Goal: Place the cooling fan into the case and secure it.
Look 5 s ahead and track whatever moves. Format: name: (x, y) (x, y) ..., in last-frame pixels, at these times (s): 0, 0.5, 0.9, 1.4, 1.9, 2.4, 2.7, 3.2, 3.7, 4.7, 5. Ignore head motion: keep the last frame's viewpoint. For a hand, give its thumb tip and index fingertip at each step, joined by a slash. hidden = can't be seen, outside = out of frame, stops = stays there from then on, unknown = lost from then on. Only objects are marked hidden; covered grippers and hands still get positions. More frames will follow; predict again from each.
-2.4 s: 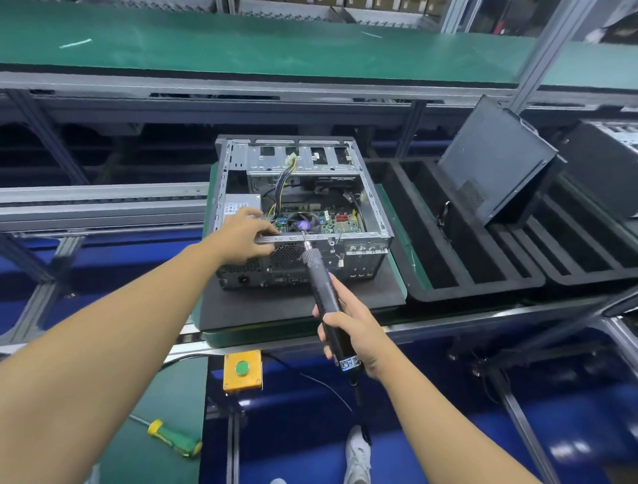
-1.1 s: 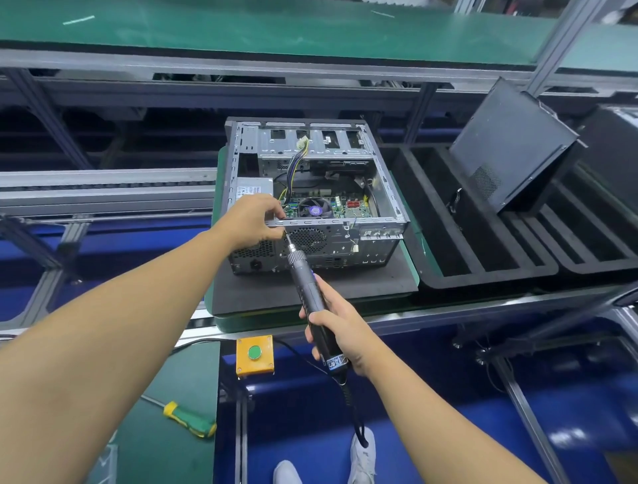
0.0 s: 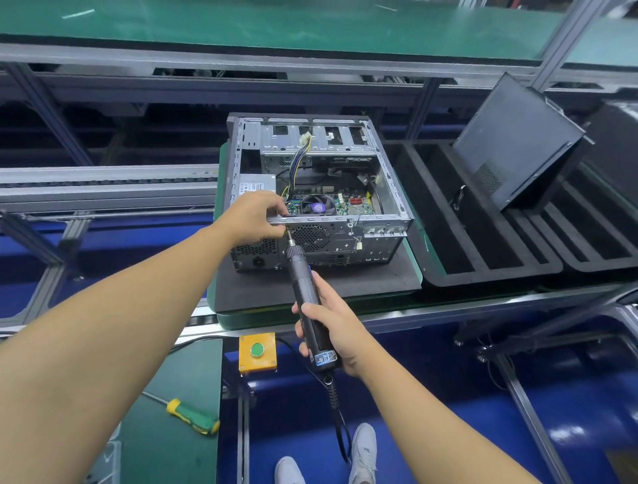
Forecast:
black electric screwdriver: (308, 304) (300, 304) (298, 300) (304, 300) (344, 282) (411, 231) (471, 205) (480, 216) (480, 227) (482, 225) (483, 223)
left hand: (281, 229)/(283, 218) (281, 229)/(283, 216) (280, 231)/(283, 217) (283, 228)/(284, 216) (289, 228)/(286, 217) (391, 166)/(371, 185) (436, 170)/(425, 184) (423, 238)/(424, 239) (411, 234)/(413, 238) (428, 220)/(430, 221) (423, 250)/(422, 243)
right hand: (296, 310)/(305, 269) (287, 308)/(301, 270) (283, 302)/(293, 264) (289, 304)/(295, 262) (332, 288)/(331, 247) (405, 233)/(403, 201) (467, 208)/(455, 199) (478, 218)/(469, 208) (478, 230)/(470, 219) (483, 225)/(472, 218) (482, 225)/(471, 214)

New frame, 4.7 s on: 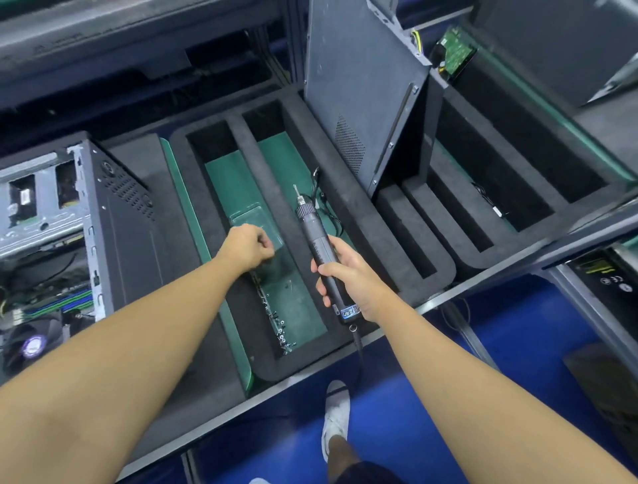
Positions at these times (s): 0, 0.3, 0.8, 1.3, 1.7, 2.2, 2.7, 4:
black electric screwdriver: (325, 257) (317, 263) (330, 273) (325, 274) (321, 277) (282, 289) (224, 392) outside
small metal screw: hidden hidden hidden hidden hidden (241, 206) (169, 269) outside
left hand: (266, 251)/(268, 254) (273, 296)/(273, 283) (269, 294)/(278, 292) (270, 300)/(279, 293) (280, 305)/(280, 291) (226, 208)/(231, 208) (169, 250)/(176, 257) outside
right hand: (316, 269)/(315, 241) (309, 276)/(303, 247) (323, 286)/(316, 259) (319, 287)/(309, 259) (315, 290)/(306, 260) (272, 304)/(263, 268) (210, 420)/(203, 343) outside

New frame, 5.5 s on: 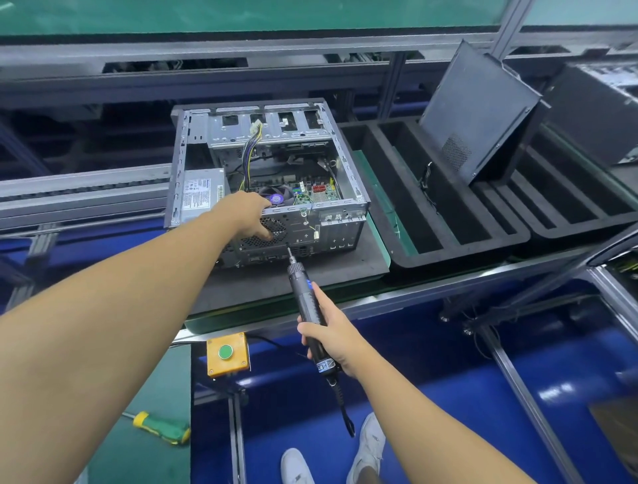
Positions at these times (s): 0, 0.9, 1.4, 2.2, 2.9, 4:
black electric screwdriver: (312, 317) (308, 315) (305, 309) (334, 296) (395, 201) (447, 216)
left hand: (271, 237)/(263, 206) (272, 237)/(263, 207) (273, 236)/(263, 205) (285, 230)/(260, 212) (338, 165)/(316, 174) (389, 236)/(388, 238)
right hand: (298, 328)/(308, 280) (293, 321)/(306, 280) (288, 315)/(303, 276) (324, 307)/(326, 263) (388, 207)/(381, 189) (441, 218)/(432, 211)

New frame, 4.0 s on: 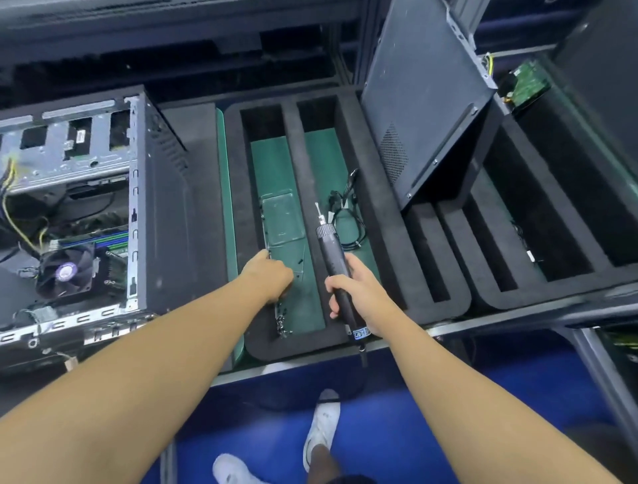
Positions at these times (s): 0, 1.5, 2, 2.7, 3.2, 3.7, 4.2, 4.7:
black electric screwdriver: (341, 277) (347, 276) (347, 277) (335, 287) (262, 355) outside outside outside
small metal screw: hidden hidden hidden hidden (210, 248) (33, 370) outside outside
left hand: (275, 289)/(277, 288) (283, 305)/(290, 303) (281, 324)/(290, 307) (291, 239)/(291, 232) (207, 241)/(211, 241) (13, 371)/(48, 357) outside outside
right hand: (327, 284)/(325, 264) (335, 276)/(329, 266) (334, 275)/(328, 263) (318, 290)/(316, 269) (231, 367)/(242, 322) outside outside outside

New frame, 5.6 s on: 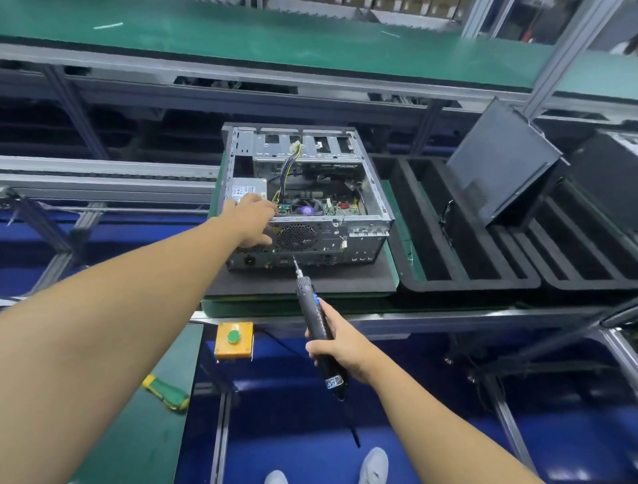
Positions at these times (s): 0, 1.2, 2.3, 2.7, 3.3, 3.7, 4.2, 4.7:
black electric screwdriver: (320, 329) (293, 319) (284, 312) (284, 312) (292, 312) (290, 320) (317, 315) (337, 301)
small metal screw: (294, 259) (278, 254) (277, 253) (277, 252) hidden hidden hidden hidden
left hand: (274, 241)/(270, 220) (278, 238)/(271, 219) (278, 237)/(272, 220) (277, 239)/(271, 221) (265, 255)/(276, 212) (271, 256)/(278, 213) (282, 250)/(276, 214) (304, 240)/(291, 219)
right hand: (306, 349)/(303, 300) (277, 332)/(290, 287) (268, 318)/(276, 289) (268, 319)/(276, 289) (279, 320)/(285, 287) (280, 326)/(284, 293) (307, 324)/(311, 289) (330, 309)/(327, 276)

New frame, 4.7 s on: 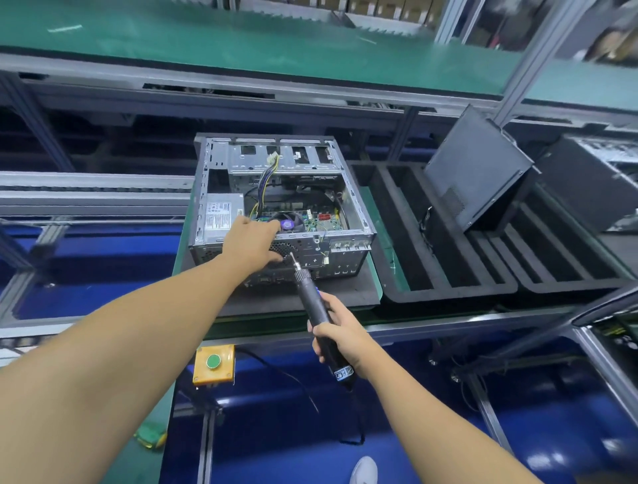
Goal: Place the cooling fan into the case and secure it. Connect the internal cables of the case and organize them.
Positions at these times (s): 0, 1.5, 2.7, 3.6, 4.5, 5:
black electric screwdriver: (321, 322) (380, 234) (371, 237) stops
thin fan cable with white connector: (323, 250) (323, 250) (323, 250) (318, 249) (308, 237) (306, 252)
left hand: (284, 258)/(270, 237) (360, 198)/(355, 197) (311, 209)/(308, 204) (300, 240)/(296, 212) (293, 203)/(301, 208) (293, 213)/(298, 219)
right hand: (314, 332)/(310, 296) (374, 228)/(376, 225) (343, 175)/(340, 171) (306, 233)/(310, 231) (314, 229)/(314, 230) (315, 241)/(315, 245)

